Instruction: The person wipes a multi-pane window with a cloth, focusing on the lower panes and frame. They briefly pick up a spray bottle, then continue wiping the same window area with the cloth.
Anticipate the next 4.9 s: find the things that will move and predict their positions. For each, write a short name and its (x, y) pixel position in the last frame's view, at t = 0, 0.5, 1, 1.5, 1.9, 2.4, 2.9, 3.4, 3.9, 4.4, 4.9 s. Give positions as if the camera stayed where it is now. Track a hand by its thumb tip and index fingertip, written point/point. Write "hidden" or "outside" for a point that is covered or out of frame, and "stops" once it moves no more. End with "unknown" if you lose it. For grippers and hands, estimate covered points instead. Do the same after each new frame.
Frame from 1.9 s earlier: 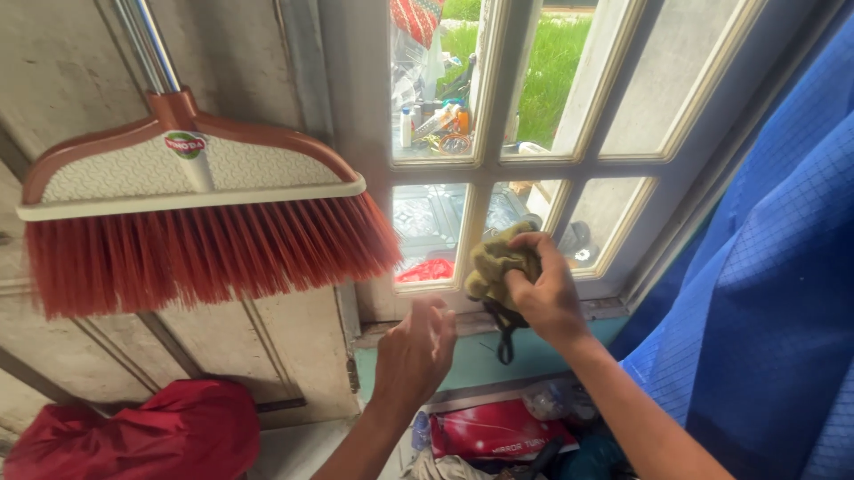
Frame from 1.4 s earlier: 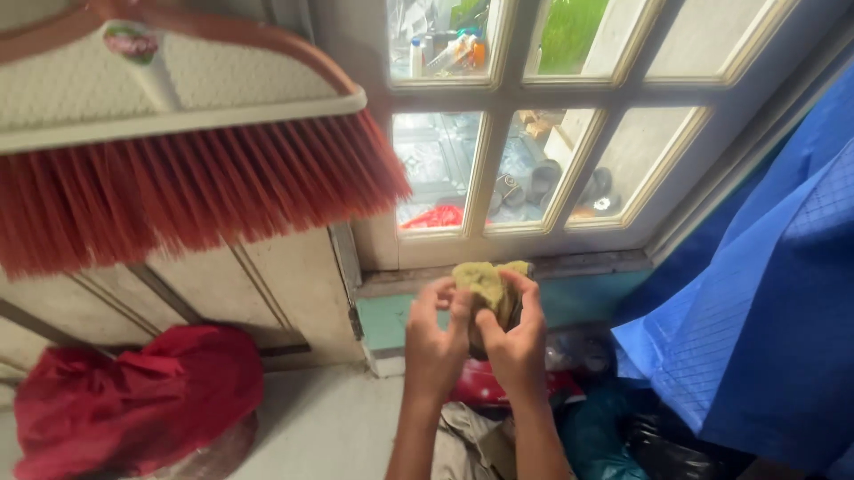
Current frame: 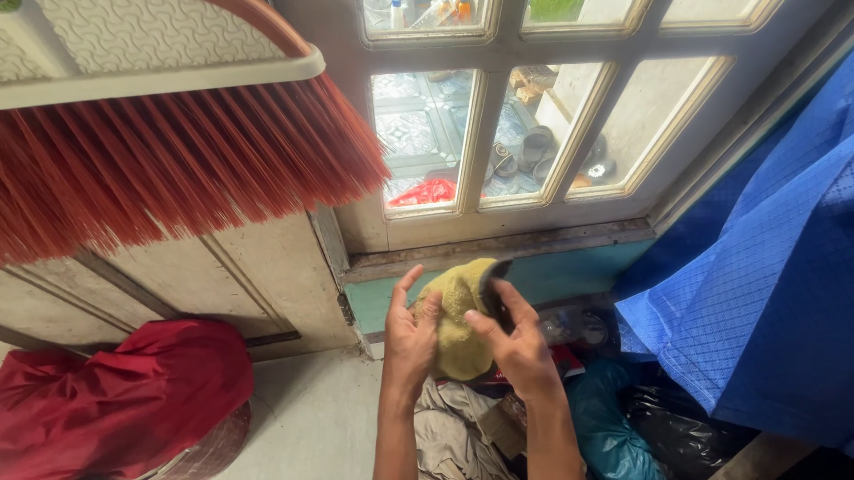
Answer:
yellow-green cloth with dark edging: (462, 317) (451, 310) (466, 304) (463, 304) (458, 304) (462, 303) (456, 303) (481, 278) (431, 119) (416, 91) (417, 106)
left hand: (438, 291)/(427, 265) (423, 289)/(395, 250) (424, 287)/(420, 255) (435, 294)/(434, 291) (430, 295)/(430, 294) (429, 298)/(426, 297) (403, 286)/(407, 298) (449, 287)/(455, 256) (386, 70)/(384, 109) (376, 119)/(386, 108) (379, 126)/(397, 114)
right hand: (470, 313)/(473, 281) (494, 288)/(475, 292) (491, 294)/(504, 272) (489, 286)/(477, 272) (485, 287)/(484, 268) (501, 284)/(503, 272) (508, 275)/(513, 281) (504, 279)/(509, 222) (466, 122)/(467, 89) (423, 116)/(408, 94) (426, 124)/(411, 98)

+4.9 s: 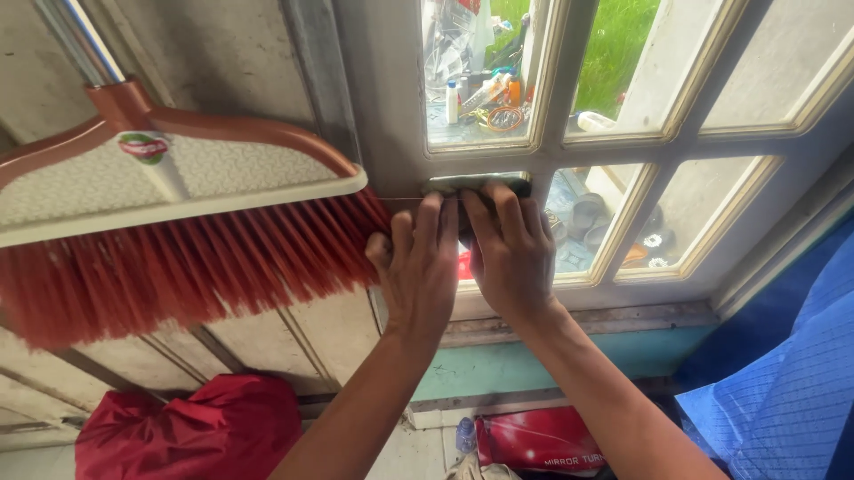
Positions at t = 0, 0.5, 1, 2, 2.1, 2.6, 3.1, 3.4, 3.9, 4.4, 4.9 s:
yellow-green cloth with dark edging: (470, 203) (463, 290) (465, 196) (467, 199) (469, 199) (466, 202) (465, 203) (485, 201) (494, 203) stops
left hand: (436, 220)/(452, 209) (439, 305)/(448, 292) (462, 266)/(447, 206) (449, 263)/(453, 193) (449, 266)/(452, 199) (457, 267)/(435, 197) (472, 258)/(455, 192) (494, 238)/(518, 181) (505, 254)/(526, 203) (498, 254)/(500, 196) (508, 250)/(509, 198)
right hand: (477, 217)/(464, 195) (478, 300)/(461, 286) (458, 213)/(458, 191) (469, 236)/(465, 210) (479, 234)/(473, 203) (484, 235)/(476, 198) (478, 253)/(481, 213) (499, 263)/(496, 227) (500, 270)/(506, 232) (505, 265)/(507, 232) (507, 265)/(512, 226)

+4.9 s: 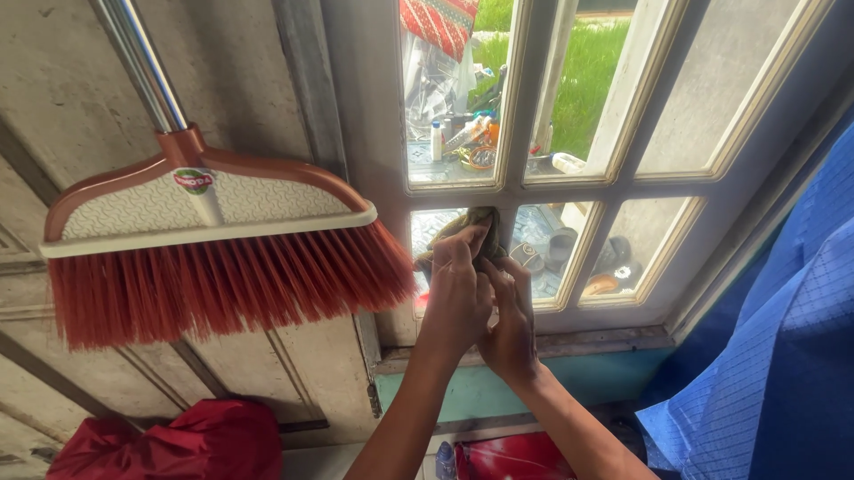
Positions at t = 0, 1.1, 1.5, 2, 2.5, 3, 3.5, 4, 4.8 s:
yellow-green cloth with dark edging: (470, 236) (453, 314) (459, 322) (435, 334) (481, 343) (454, 356) (474, 344) (477, 255) (434, 257)
left hand: (480, 278)/(481, 232) (480, 347)/(480, 316) (453, 331)/(468, 318) (430, 349)/(437, 320) (477, 353)/(482, 325) (457, 375)/(442, 308) (447, 355)/(449, 336) (448, 270)/(456, 234) (387, 269)/(396, 242)
right hand: (478, 291)/(482, 257) (479, 357)/(478, 350) (492, 361)/(485, 353) (492, 370)/(480, 359) (485, 362)/(493, 336) (475, 359)/(467, 349) (497, 335)/(505, 318) (494, 252)/(519, 231) (418, 277)/(419, 259)

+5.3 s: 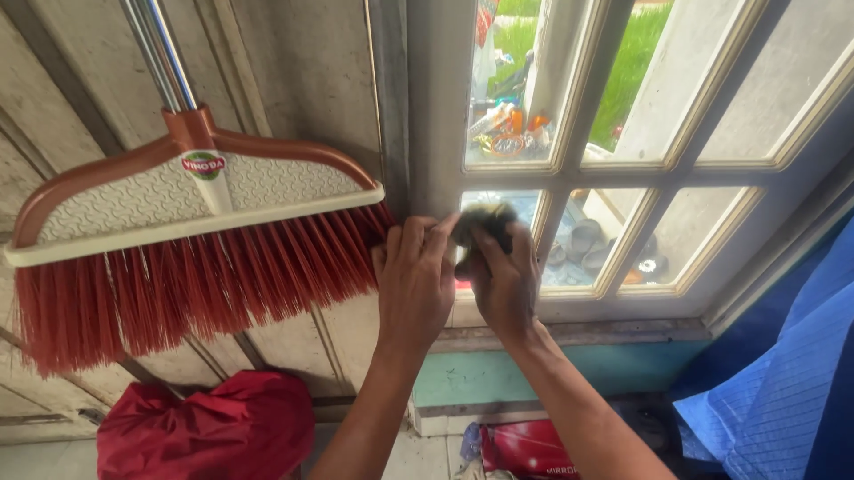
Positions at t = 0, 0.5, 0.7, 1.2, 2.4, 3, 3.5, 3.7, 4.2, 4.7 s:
yellow-green cloth with dark edging: (483, 231) (490, 225) (490, 224) (513, 209) (519, 247) (514, 216) (496, 214) (497, 218) (491, 221) (488, 285)
left hand: (445, 255)/(456, 221) (453, 247)/(463, 224) (454, 249)/(467, 217) (452, 249)/(469, 218) (469, 253)/(484, 222) (461, 235)/(454, 214) (465, 228)/(462, 210) (469, 235)/(462, 232) (453, 231)/(454, 220) (455, 242)/(457, 226)
right hand: (475, 248)/(474, 229) (474, 251)/(482, 228) (473, 244)/(480, 224) (510, 220)/(514, 206) (497, 280)/(515, 246) (492, 244)/(509, 206) (477, 246)/(479, 207) (482, 255)/(478, 225) (473, 249)/(473, 211) (484, 316)/(471, 309)

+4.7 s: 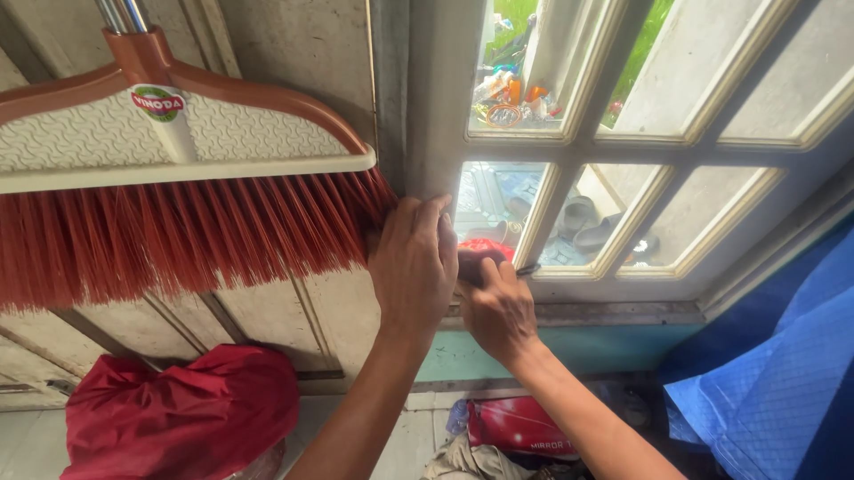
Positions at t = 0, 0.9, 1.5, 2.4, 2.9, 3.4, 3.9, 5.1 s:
yellow-green cloth with dark edging: (480, 264) (549, 162) (487, 192) (494, 251) (513, 271) (543, 236) (504, 207) (478, 276)
left hand: (444, 217)/(447, 200) (446, 215)/(445, 201) (426, 221)/(427, 191) (443, 229)/(414, 193) (490, 248)/(498, 236) (503, 275)/(511, 235) (477, 181)/(471, 188) (448, 275)/(450, 281)
right hand: (474, 297)/(461, 289) (557, 175)/(565, 191) (447, 226)/(457, 164) (484, 287)/(479, 236) (527, 265)/(573, 190) (527, 220)/(533, 206) (545, 206)/(541, 194) (503, 294)/(485, 267)

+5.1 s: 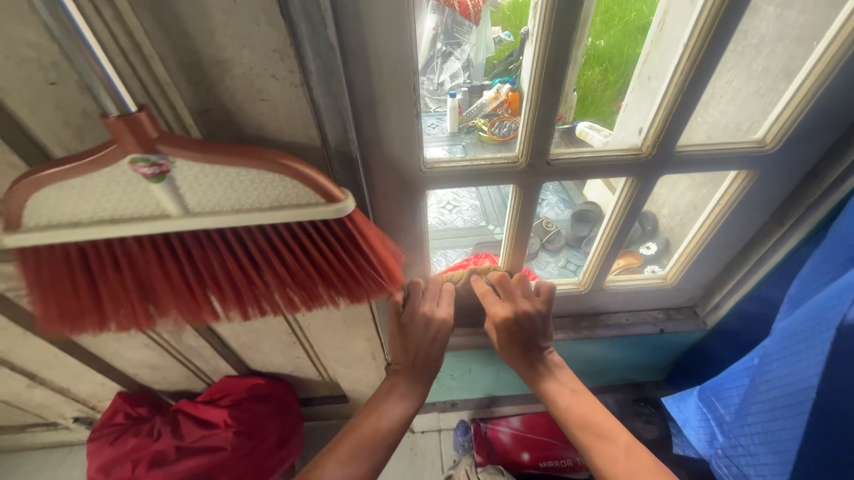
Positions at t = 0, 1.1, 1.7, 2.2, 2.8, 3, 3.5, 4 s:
yellow-green cloth with dark edging: (468, 289) (519, 345) (491, 355) (488, 359) (465, 366) (464, 369) (494, 373) (516, 255)
left hand: (440, 290)/(442, 296) (503, 344)/(498, 315) (463, 338)/(480, 333) (465, 343)/(456, 346) (443, 338)/(428, 331) (442, 345)/(432, 328) (480, 370)/(464, 334) (469, 226)/(471, 232)
right hand: (495, 306)/(474, 281) (536, 325)/(531, 314) (531, 353)/(559, 315) (521, 343)/(502, 340) (493, 358)/(500, 323) (485, 368)/(511, 323) (531, 353)/(534, 330) (540, 260)/(544, 233)

